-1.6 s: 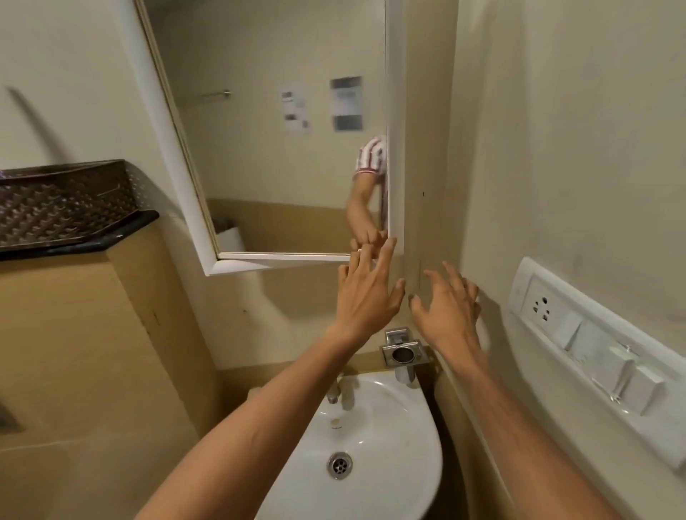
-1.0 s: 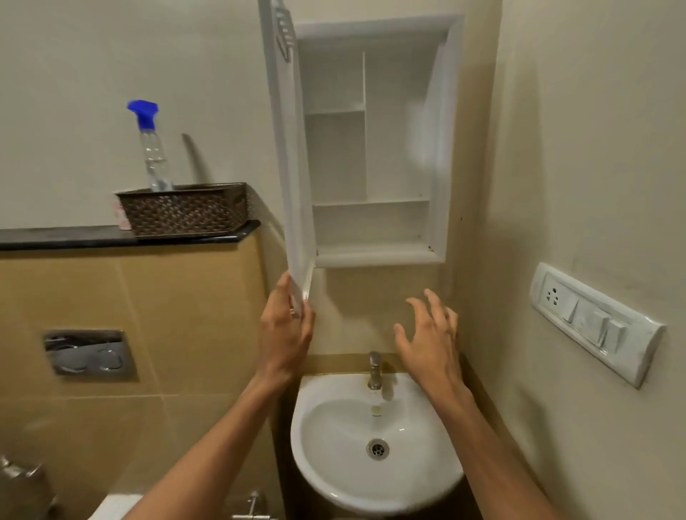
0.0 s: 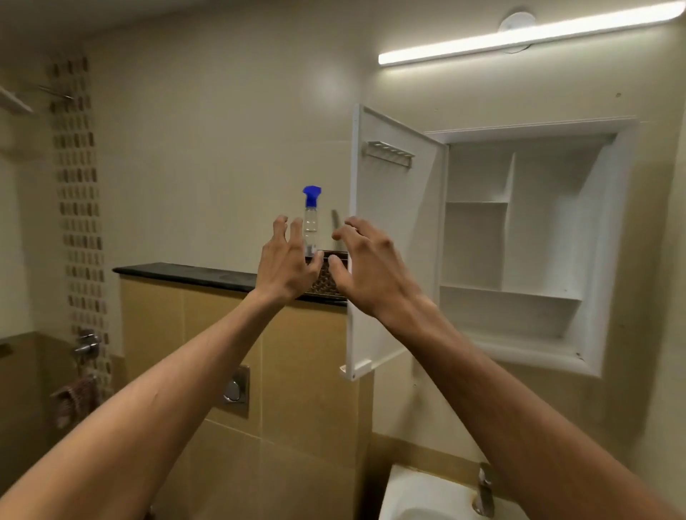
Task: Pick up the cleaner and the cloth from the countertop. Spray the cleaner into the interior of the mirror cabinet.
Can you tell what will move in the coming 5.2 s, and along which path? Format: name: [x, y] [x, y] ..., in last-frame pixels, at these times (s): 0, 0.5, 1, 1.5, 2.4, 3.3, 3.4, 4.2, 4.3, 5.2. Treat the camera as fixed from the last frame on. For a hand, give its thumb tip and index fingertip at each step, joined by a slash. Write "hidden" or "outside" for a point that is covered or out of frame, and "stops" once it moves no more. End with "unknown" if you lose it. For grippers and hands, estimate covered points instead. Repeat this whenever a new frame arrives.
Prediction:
clear spray bottle with blue nozzle: [311, 232] [311, 232] [314, 237] [310, 230] [232, 293] [483, 308] [491, 282] [475, 219] [481, 221] [577, 240]
dark checkered cloth: hidden hidden hidden [338, 259] [290, 281] [618, 286] [617, 268] [602, 213] [600, 215] [633, 227]
left hand: [320, 251]/[299, 221] [301, 218]/[287, 202] [327, 218]/[317, 214] [322, 214]/[318, 207] [260, 244]/[248, 233] [502, 231]/[496, 229] [508, 208]/[505, 203] [489, 159]/[480, 158] [500, 158]/[490, 158] [617, 187]/[602, 181]
right hand: [329, 254]/[333, 240] [302, 209]/[301, 203] [331, 268]/[342, 262] [339, 260]/[343, 255] [303, 253]/[280, 269] outside/[622, 257] outside/[619, 231] [643, 168]/[625, 198] [641, 168]/[617, 195] outside/[642, 193]

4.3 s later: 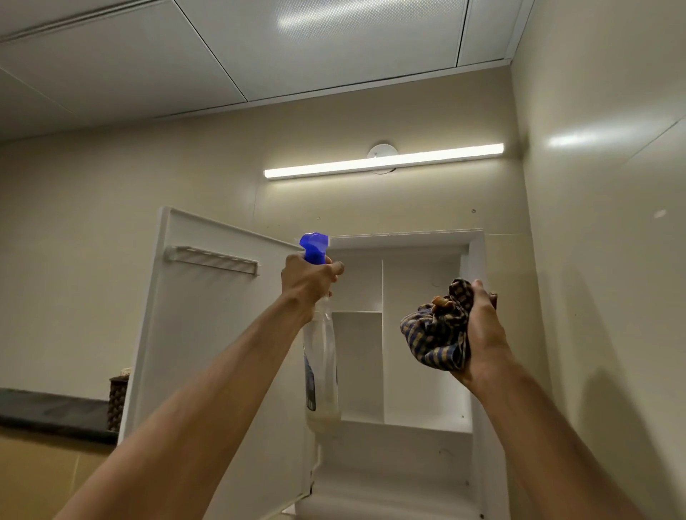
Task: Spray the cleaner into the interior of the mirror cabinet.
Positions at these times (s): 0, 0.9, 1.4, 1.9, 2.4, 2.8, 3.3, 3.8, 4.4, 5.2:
clear spray bottle with blue nozzle: [319, 338] [427, 362] [381, 383] [317, 392] [356, 417] [401, 455] [364, 472] outside outside outside
dark checkered cloth: [439, 330] [483, 343] [467, 355] [433, 361] [456, 375] [478, 393] [463, 400] [454, 414] [494, 502] outside
left hand: [341, 266]/[331, 266] [457, 298]/[444, 291] [399, 307]/[382, 307] [336, 318]/[321, 323] [382, 346]/[368, 351] [434, 383]/[418, 379] [378, 389]/[365, 391] [346, 443]/[331, 445] outside outside
right hand: [469, 279]/[449, 309] [516, 295]/[487, 305] [496, 307]/[472, 320] [460, 317]/[445, 328] [484, 328]/[469, 339] [505, 345]/[495, 357] [488, 355]/[484, 367] [481, 368]/[478, 380] [523, 451]/[519, 463] [467, 467]/[467, 481]

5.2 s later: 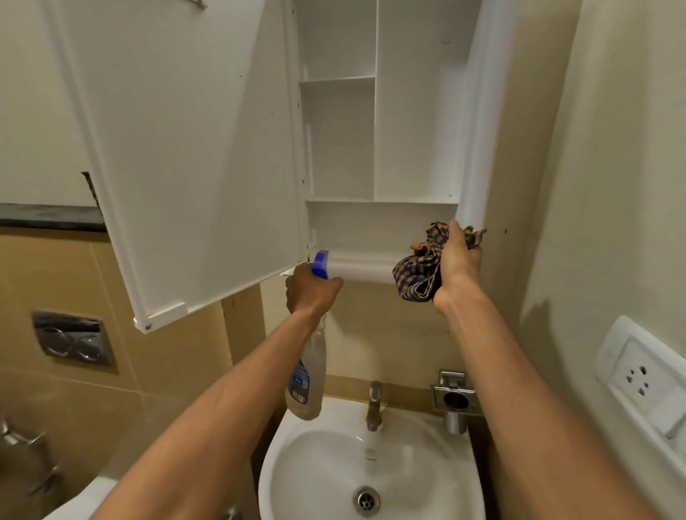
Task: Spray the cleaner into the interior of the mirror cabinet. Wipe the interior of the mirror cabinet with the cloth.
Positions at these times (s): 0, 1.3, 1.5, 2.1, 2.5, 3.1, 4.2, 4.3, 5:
dark checkered cloth: [423, 267] [351, 367] [352, 362] [381, 345] [415, 171] outside outside outside outside
left hand: [336, 284]/[328, 284] [320, 324]/[304, 326] [328, 336]/[302, 332] [339, 317]/[327, 297] [353, 136]/[336, 97] outside outside outside outside
right hand: [451, 221]/[448, 234] [371, 344]/[350, 349] [377, 346]/[357, 345] [406, 319]/[400, 316] [455, 135]/[446, 122] outside outside outside outside

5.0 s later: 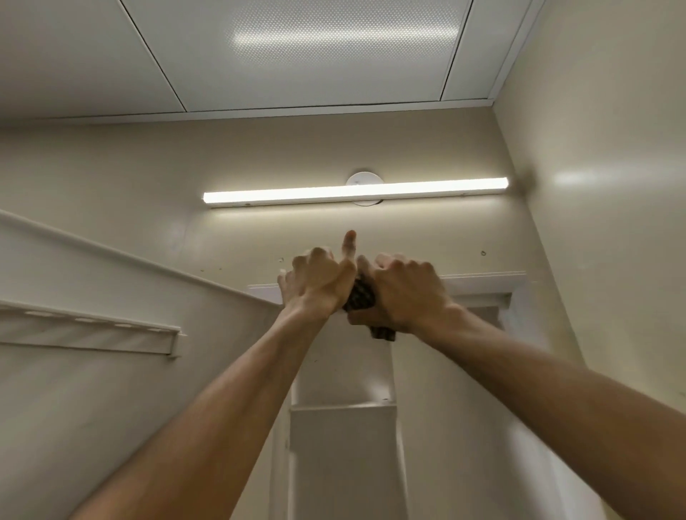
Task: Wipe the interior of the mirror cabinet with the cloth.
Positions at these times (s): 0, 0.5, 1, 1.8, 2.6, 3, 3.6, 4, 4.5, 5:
dark checkered cloth: [364, 297] [485, 288] [493, 287] [533, 368] [555, 430] outside [578, 504] outside outside outside
left hand: [357, 232]/[342, 277] [444, 251]/[417, 285] [450, 259]/[425, 297] [503, 281]/[493, 270] [532, 366]/[522, 325] [546, 387]/[529, 342] [543, 390]/[522, 345] stops
right hand: [345, 312]/[363, 270] [467, 310]/[480, 270] [473, 303]/[490, 263] [505, 362]/[540, 357] [524, 438]/[557, 421] outside [547, 518]/[576, 477] outside outside outside

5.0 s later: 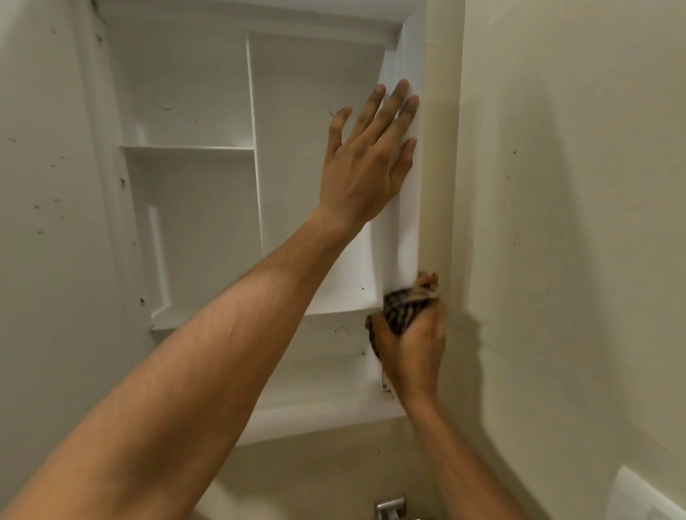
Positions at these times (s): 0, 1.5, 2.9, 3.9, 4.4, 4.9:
dark checkered cloth: [404, 308] outside [141, 120] [150, 80] [174, 61] [159, 112]
left hand: [405, 139]/[402, 99] outside outside outside stops
right hand: [374, 315]/[412, 288] [105, 22]/outside [151, 129]/[140, 106] [121, 91]/[140, 60] [113, 34]/[170, 24] [170, 112]/[165, 79]

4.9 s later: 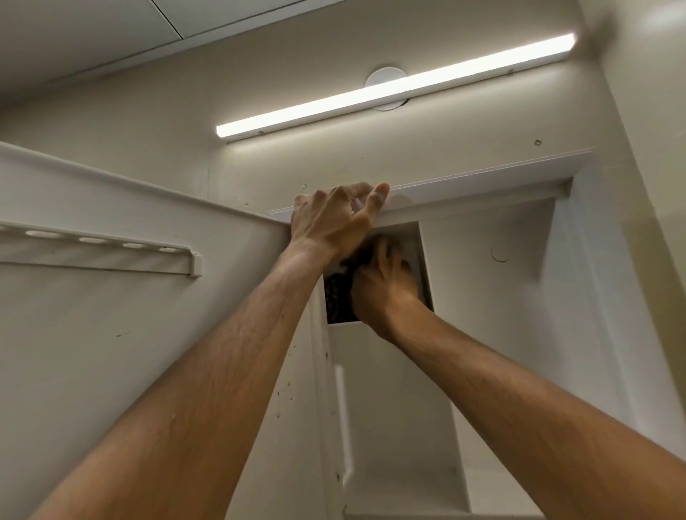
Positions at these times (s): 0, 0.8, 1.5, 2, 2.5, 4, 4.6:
dark checkered cloth: [345, 287] [370, 279] [381, 264] [359, 295] [410, 261] [384, 274] [360, 301]
right hand: [354, 287]/[349, 261] [385, 283]/[389, 279] [360, 290]/[374, 288] [345, 302]/[343, 287] [349, 290]/[385, 242] [328, 304]/[363, 279] [353, 297]/[350, 282]

